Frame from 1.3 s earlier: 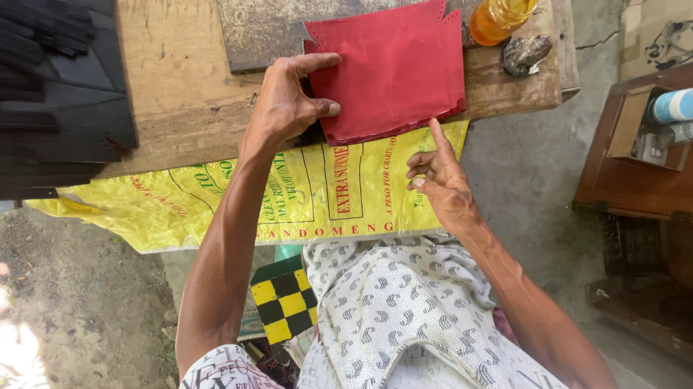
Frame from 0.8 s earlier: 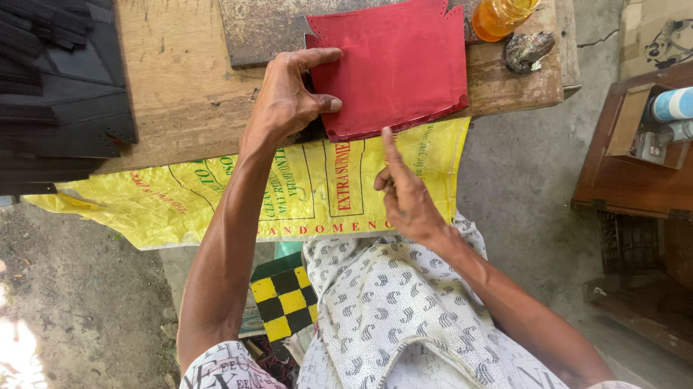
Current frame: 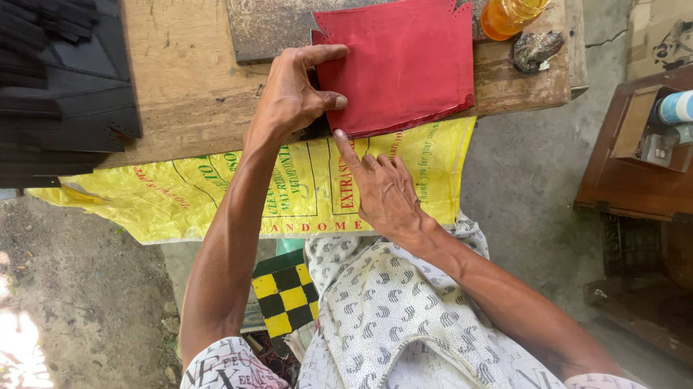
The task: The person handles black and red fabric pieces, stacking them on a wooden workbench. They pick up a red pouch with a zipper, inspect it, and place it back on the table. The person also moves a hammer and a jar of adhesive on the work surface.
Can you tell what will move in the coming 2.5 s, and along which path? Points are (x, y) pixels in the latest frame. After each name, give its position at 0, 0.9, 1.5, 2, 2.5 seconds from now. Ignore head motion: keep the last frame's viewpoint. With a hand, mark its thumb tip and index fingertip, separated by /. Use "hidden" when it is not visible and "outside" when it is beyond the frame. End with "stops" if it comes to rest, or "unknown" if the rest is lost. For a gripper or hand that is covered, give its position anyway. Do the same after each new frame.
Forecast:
red fabric piece with notched corners: (396, 65) (395, 64) (410, 66) outside outside
left hand: (343, 104)/(344, 46) (340, 101)/(344, 44) (354, 68)/(362, 7) outside outside
right hand: (366, 188)/(344, 131) (428, 166)/(410, 141) (505, 141)/(480, 99) (625, 49)/(623, 12) (552, 57)/(596, 15)

